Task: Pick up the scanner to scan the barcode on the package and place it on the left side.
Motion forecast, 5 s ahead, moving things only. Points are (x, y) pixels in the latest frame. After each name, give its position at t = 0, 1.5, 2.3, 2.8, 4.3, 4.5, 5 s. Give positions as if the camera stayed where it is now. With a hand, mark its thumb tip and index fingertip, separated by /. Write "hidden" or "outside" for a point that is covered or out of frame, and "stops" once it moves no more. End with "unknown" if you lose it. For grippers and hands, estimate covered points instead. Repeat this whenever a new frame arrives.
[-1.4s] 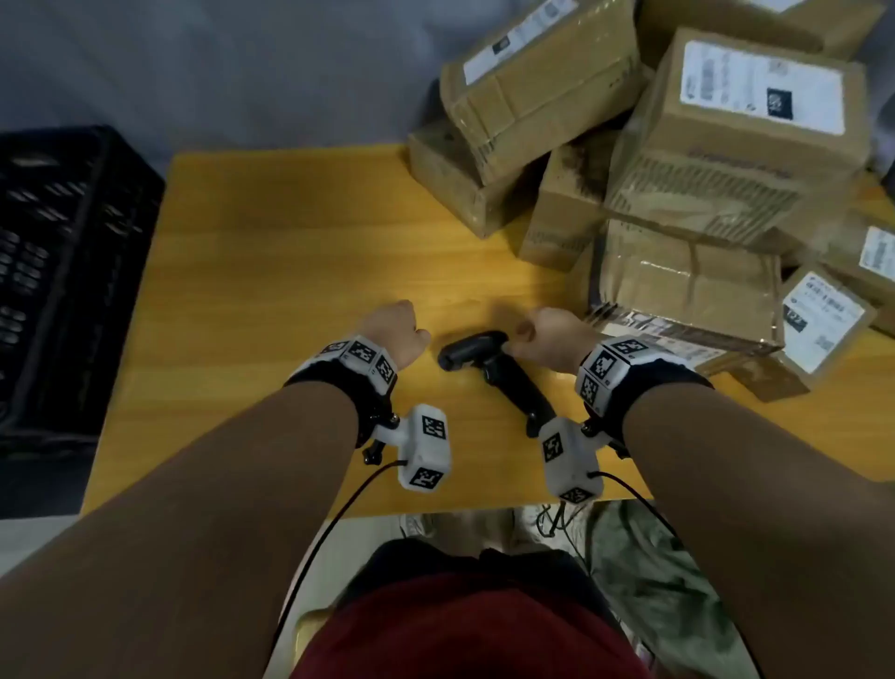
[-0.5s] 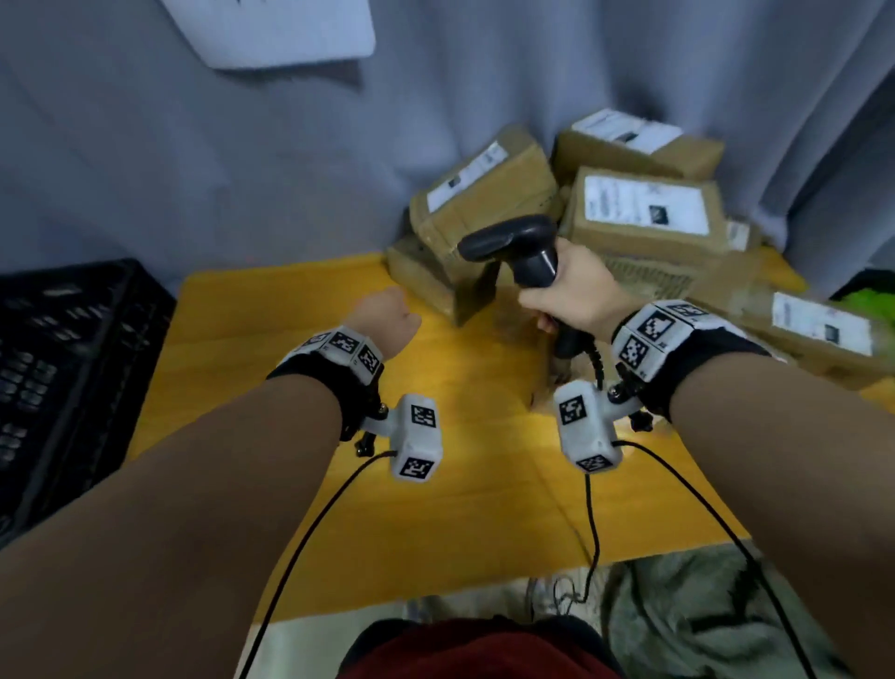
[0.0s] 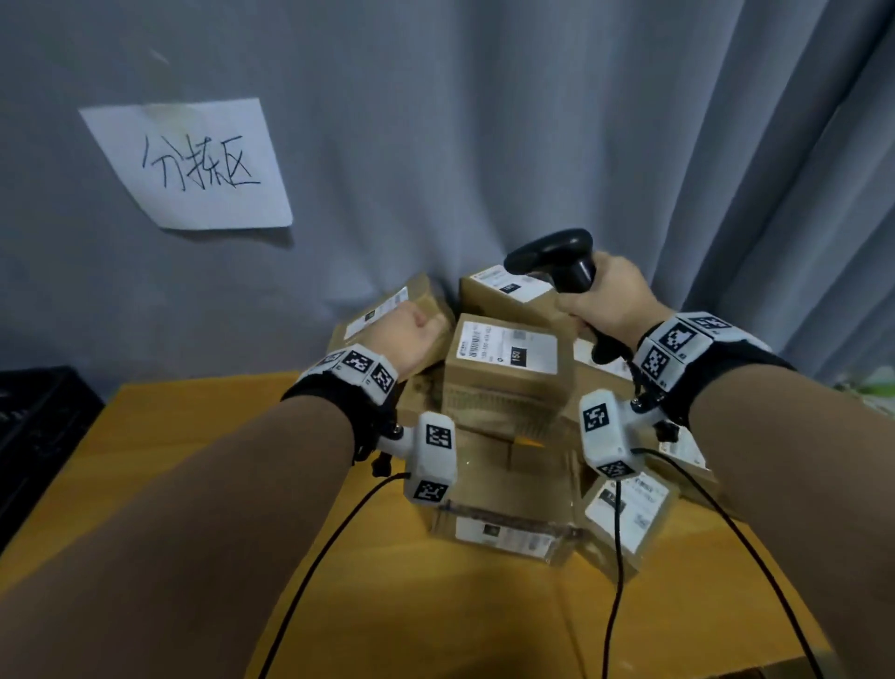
black barcode scanner: (571, 273) (591, 335) (440, 335) (337, 375) (365, 413) (367, 414) (381, 408)
small cardboard box, 150 label: (506, 375) (501, 353) (354, 351) (277, 413) (311, 442) (313, 441) (300, 432)
left hand: (439, 315)/(428, 339) (466, 321)/(462, 339) (311, 352)/(294, 339) (262, 416)/(219, 402) (301, 445)/(265, 429) (303, 444)/(266, 430) (271, 428)/(252, 426)
right hand: (558, 301)/(565, 282) (558, 354)/(562, 340) (412, 337)/(417, 337) (304, 381)/(312, 393) (342, 424)/(342, 430) (344, 426)/(345, 432) (352, 417)/(360, 411)

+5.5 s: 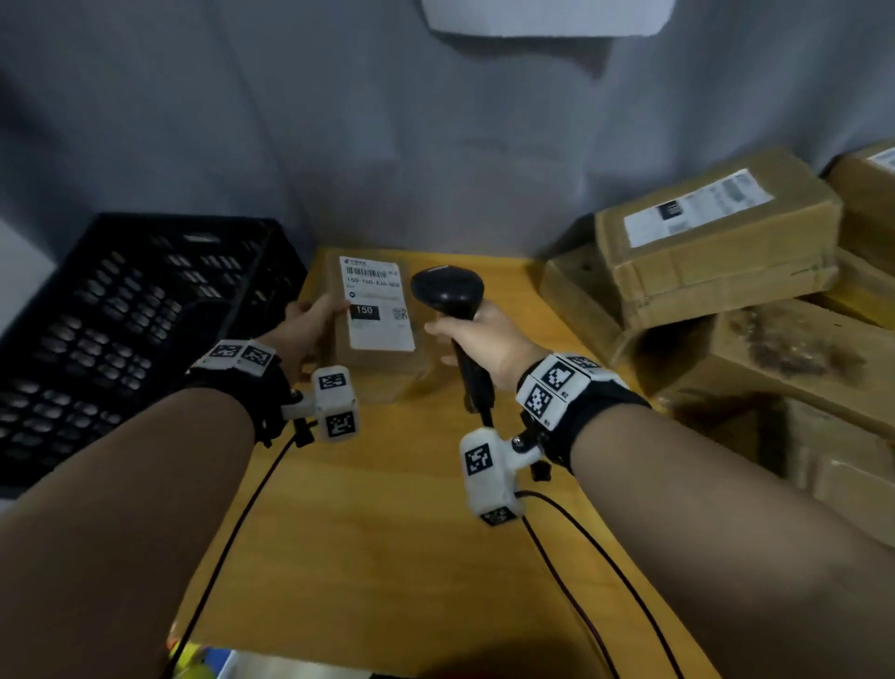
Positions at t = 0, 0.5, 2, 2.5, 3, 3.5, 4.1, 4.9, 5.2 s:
black barcode scanner: (459, 319) (383, 295) outside outside outside outside outside outside outside
small cardboard box, 150 label: (372, 319) (340, 300) (322, 293) stops
long taped cardboard box, 150 label: (716, 238) (716, 238) (701, 231) (808, 271) outside outside outside outside outside
left hand: (346, 298)/(319, 307) (316, 281)/(291, 274) (660, 267)/(627, 267) (751, 205)/(731, 273) outside outside outside/(863, 307) outside/(873, 305) outside/(859, 304)
right hand: (425, 326)/(428, 314) (361, 303)/(359, 298) (866, 203)/(872, 208) outside outside outside outside outside outside

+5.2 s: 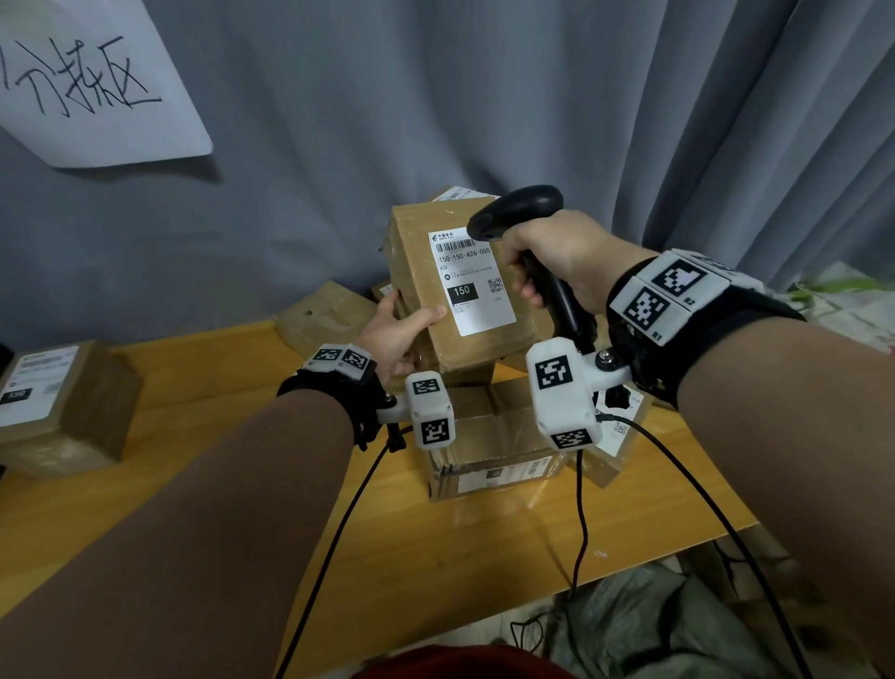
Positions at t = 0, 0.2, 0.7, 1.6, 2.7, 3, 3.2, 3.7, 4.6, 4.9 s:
black barcode scanner: (533, 245) (528, 242) (346, 292) (194, 389) (350, 303) (374, 300) (380, 296) (378, 292) (437, 267) (413, 268)
long taped cardboard box, 150 label: (461, 283) (460, 283) (254, 304) (130, 356) stops
cardboard box, 010 label: (324, 318) (324, 318) (324, 318) (324, 318) (324, 318) (285, 279) (301, 281) (271, 264) (275, 278) (265, 335)
left hand: (452, 309)/(408, 291) (447, 309)/(404, 294) (209, 317)/(212, 328) (88, 398)/(72, 377) (302, 338)/(286, 355) (340, 324)/(336, 355) (344, 332)/(335, 354) (318, 319)/(273, 321) (303, 280)/(274, 243) (299, 343)/(307, 336)
right hand: (508, 264)/(510, 265) (497, 254)/(503, 259) (317, 306)/(323, 304) (161, 404)/(181, 394) (327, 306)/(334, 306) (354, 296)/(361, 299) (361, 292)/(363, 300) (354, 289)/(358, 293) (388, 291)/(406, 270) (386, 316)/(378, 286)

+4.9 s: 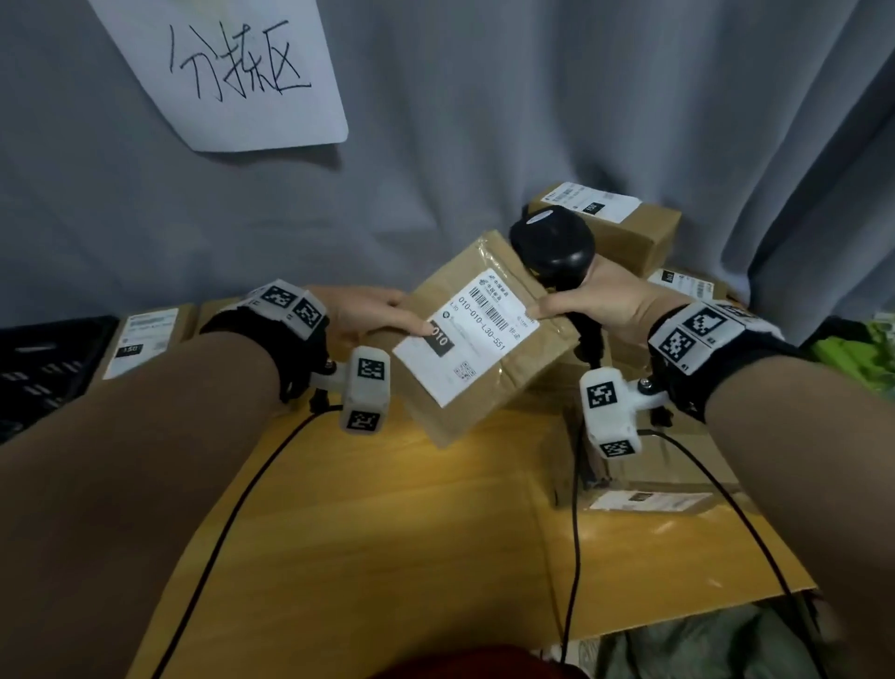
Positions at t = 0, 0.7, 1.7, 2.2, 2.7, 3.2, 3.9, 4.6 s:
black barcode scanner: (562, 269) (532, 269) (508, 286) (501, 286) (339, 323) (168, 327) (398, 305) (628, 316)
cardboard box, 010 label: (473, 336) (450, 292) (430, 301) (427, 303) (274, 303) (152, 316) stops
stained cardboard box, 150 label: (589, 343) (589, 343) (589, 343) (589, 343) (589, 343) (589, 343) (589, 343) (529, 347)
left hand: (438, 340)/(435, 331) (430, 307)/(418, 325) (414, 326)/(409, 331) (413, 328)/(409, 337) (222, 313)/(216, 329) (87, 325)/(53, 322) (285, 291)/(281, 297) (519, 311)/(488, 319)
right hand: (528, 317)/(518, 285) (490, 271)/(496, 279) (480, 300)/(485, 301) (474, 298)/(478, 300) (299, 335)/(307, 331) (117, 329)/(140, 325) (363, 301)/(375, 308) (596, 304)/(604, 313)

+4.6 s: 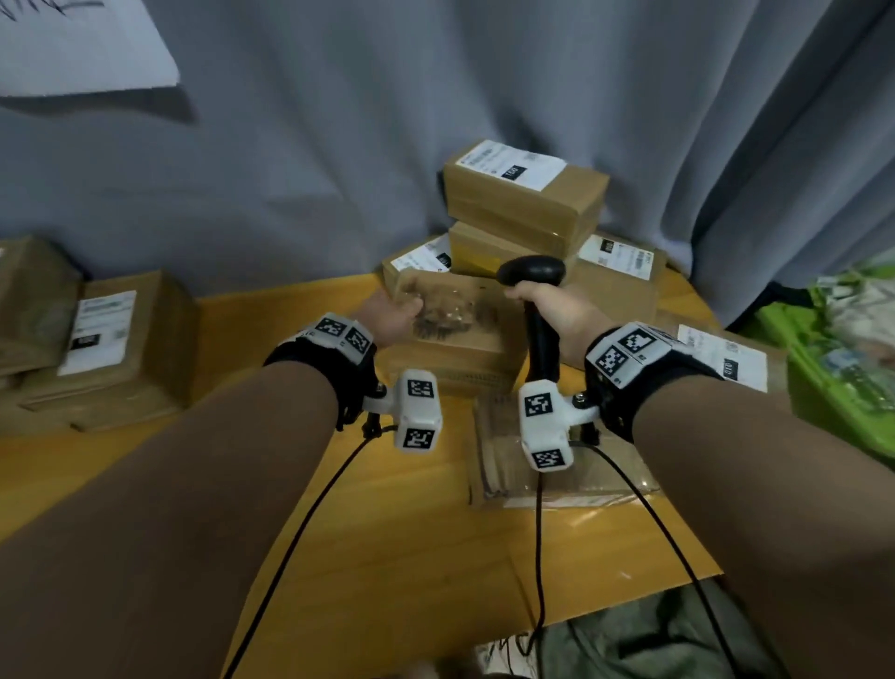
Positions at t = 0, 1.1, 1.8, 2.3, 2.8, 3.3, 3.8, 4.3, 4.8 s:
black barcode scanner: (537, 301) (488, 286) (491, 302) (459, 349) (429, 337) (417, 277) (389, 302) (394, 291) (380, 348)
stained cardboard box, 150 label: (459, 325) (357, 277) (358, 290) (323, 336) (344, 367) (350, 358) (341, 373) (341, 373) (322, 359)
left hand: (418, 296)/(390, 303) (297, 309)/(305, 307) (315, 247)/(321, 283) (309, 293)/(294, 295) (322, 332)/(291, 324) (341, 342)/(330, 317) (276, 328)/(266, 318) (280, 326)/(269, 320) (340, 364)/(340, 369)
right hand: (500, 288)/(514, 296) (447, 296)/(459, 290) (447, 270)/(455, 288) (420, 355)/(427, 364) (386, 344)/(400, 334) (382, 282)/(390, 287) (363, 317)/(364, 317) (358, 297)/(370, 307) (341, 353)/(351, 353)

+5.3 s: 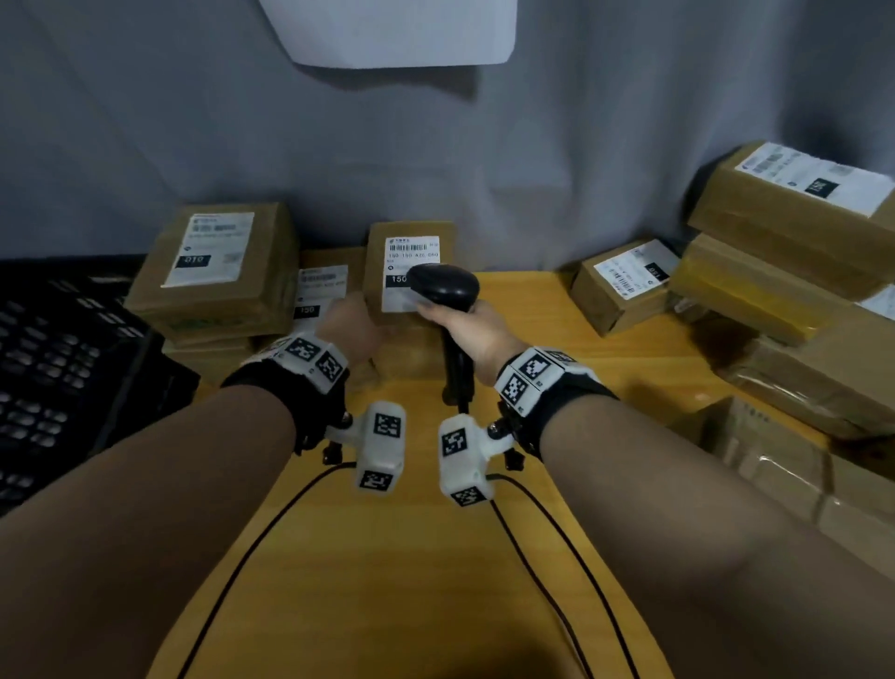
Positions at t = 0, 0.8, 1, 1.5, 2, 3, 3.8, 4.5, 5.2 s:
black barcode scanner: (450, 315) (825, 394) outside outside (889, 419) (786, 350) (578, 334) (448, 279) outside
cardboard box with blue tape: (790, 469) (790, 469) (790, 469) (737, 460) (735, 382) (615, 368) (449, 295) (322, 256) (402, 262)
left hand: (393, 322)/(368, 308) (690, 401)/(644, 341) (771, 534)/(790, 401) (690, 509)/(679, 387) (681, 408)/(651, 379) (601, 410)/(564, 430) (389, 295)/(381, 319) (304, 240)/(263, 219) (733, 289)/(716, 277)
right hand: (413, 304)/(421, 308) (765, 389)/(779, 399) outside (865, 446)/(873, 449) (841, 389)/(841, 378) (729, 362)/(741, 363) (530, 340)/(511, 316) (403, 272)/(415, 263) outside

